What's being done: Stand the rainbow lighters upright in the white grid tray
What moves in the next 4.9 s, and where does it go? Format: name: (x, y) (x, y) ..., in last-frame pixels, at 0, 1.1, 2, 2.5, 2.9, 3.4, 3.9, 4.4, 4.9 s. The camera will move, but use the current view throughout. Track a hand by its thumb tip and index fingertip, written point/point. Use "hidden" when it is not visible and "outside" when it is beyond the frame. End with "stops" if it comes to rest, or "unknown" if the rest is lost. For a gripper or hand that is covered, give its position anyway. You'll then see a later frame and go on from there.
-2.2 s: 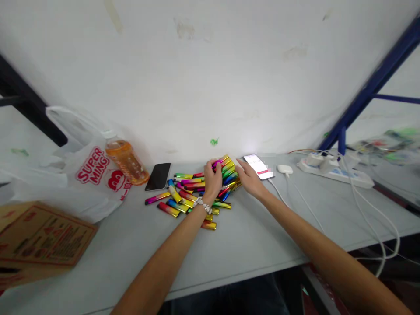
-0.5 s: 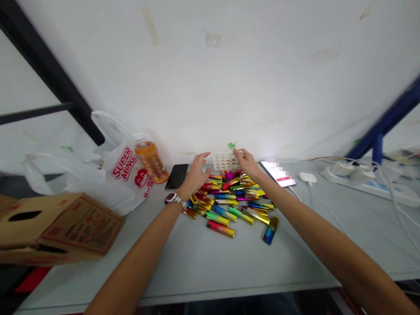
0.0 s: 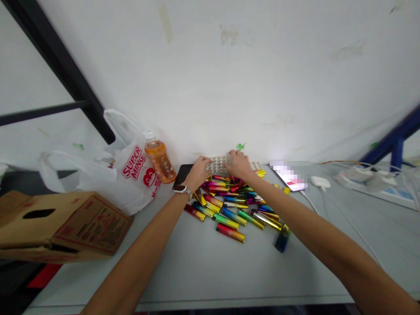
white grid tray: (224, 164) (227, 167) (232, 167) stops
left hand: (210, 170)/(214, 163) (215, 173)/(213, 172) (219, 172)/(221, 171) (217, 173)/(222, 173) (218, 173)/(222, 173) (218, 174)/(220, 173) (224, 181)/(229, 175) (228, 178)/(227, 176) (242, 186)/(237, 183)
right hand: (226, 162)/(230, 155) (232, 170)/(233, 170) (240, 168)/(246, 166) (229, 179)/(233, 179) (243, 162)/(249, 170) (236, 171)/(241, 170) (232, 177)/(237, 177) (246, 164)/(244, 168) (251, 171)/(247, 184)

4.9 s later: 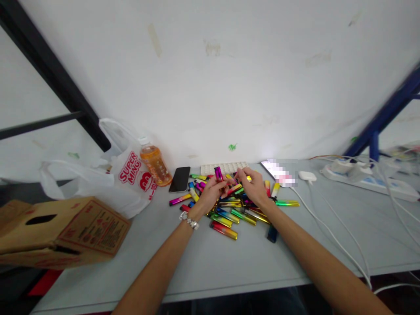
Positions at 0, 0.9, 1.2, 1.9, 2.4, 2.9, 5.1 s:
magenta and gold lighter: (219, 175) (213, 182) (213, 183) (219, 184) (225, 164) (220, 161) (218, 159)
left hand: (231, 183)/(227, 181) (208, 166)/(215, 190) (209, 168)/(216, 191) unknown
right hand: (239, 169)/(237, 181) (233, 174)/(233, 187) (233, 174)/(233, 187) (223, 180)/(225, 177) (227, 160)/(229, 159) (221, 157)/(219, 157) (230, 176)/(232, 188)

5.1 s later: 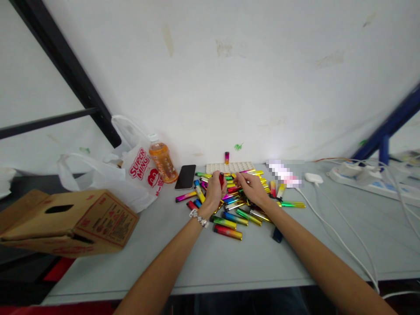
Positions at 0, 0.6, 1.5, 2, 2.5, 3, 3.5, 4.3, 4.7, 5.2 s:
red and gold lighter: (222, 179) (220, 180) (221, 181) (226, 181) (230, 159) stops
left hand: (220, 169)/(223, 186) (204, 165)/(222, 188) (214, 164)/(224, 184) unknown
right hand: (237, 174)/(239, 187) (237, 174)/(237, 187) (234, 176)/(233, 177) (232, 175)/(232, 173) (231, 156)/(230, 155) (228, 156)/(225, 156) (233, 157)/(231, 151) (237, 174)/(234, 177) stops

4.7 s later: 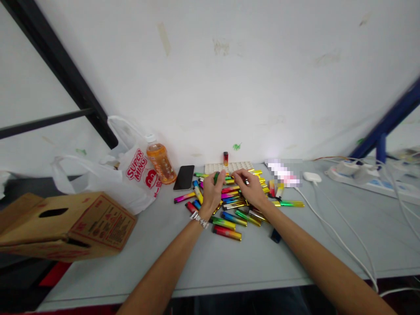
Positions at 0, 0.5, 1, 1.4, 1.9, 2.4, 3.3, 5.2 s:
green and gold lighter: (216, 178) (216, 178) (224, 179) (232, 172) (227, 162) stops
green and gold lighter: hidden hidden hidden hidden hidden hidden (217, 172) (227, 180)
left hand: (225, 171)/(223, 184) (224, 172)/(221, 186) (223, 173)/(231, 177) (225, 176)/(226, 167) (218, 186)/(223, 182) (220, 188)/(222, 181) (226, 170)/(223, 171) (221, 171)/(228, 173)
right hand: (235, 175)/(232, 180) (234, 176)/(232, 180) (228, 176)/(231, 179) (235, 167)/(236, 166) (227, 159)/(224, 159) (227, 159)/(224, 155) (241, 170)/(238, 171) (231, 176)/(233, 174)

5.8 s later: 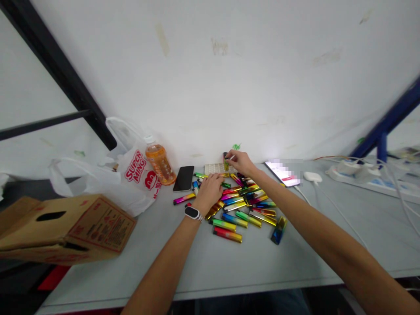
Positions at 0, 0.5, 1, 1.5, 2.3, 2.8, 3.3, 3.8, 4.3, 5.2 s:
green and gold lighter: hidden hidden (225, 175) (226, 175) (218, 179) (219, 178) (227, 179) (229, 164) (227, 165) (226, 165)
left hand: (220, 186)/(224, 182) (220, 186)/(222, 182) (225, 179)/(227, 175) (230, 176)/(229, 182) (201, 165)/(223, 184) (217, 169)/(222, 182) (221, 170)/(230, 174) (224, 184)/(227, 181) (223, 186)/(224, 185) (228, 173)/(225, 177)
right hand: (227, 161)/(226, 160) (227, 161)/(226, 159) (238, 164)/(234, 163) (237, 176)/(235, 178) (235, 178)/(232, 180) (234, 178)/(231, 180) (232, 176)/(232, 174) (230, 162)/(230, 161) (228, 163)/(226, 161) (231, 173)/(231, 181)

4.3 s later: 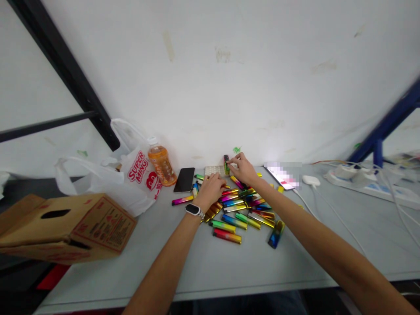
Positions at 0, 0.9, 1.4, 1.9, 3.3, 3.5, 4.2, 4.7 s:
red and gold lighter: hidden (219, 176) (217, 174) hidden (220, 183) (223, 171) (220, 162) (221, 162)
left hand: (223, 187)/(224, 187) (229, 175)/(226, 179) (227, 174)/(224, 172) unknown
right hand: (229, 166)/(227, 164) (232, 175)/(232, 182) (238, 171)/(237, 183) (235, 174)/(235, 187) (223, 178)/(223, 176) (226, 164)/(227, 162) (220, 156)/(219, 156) (221, 156)/(221, 157)

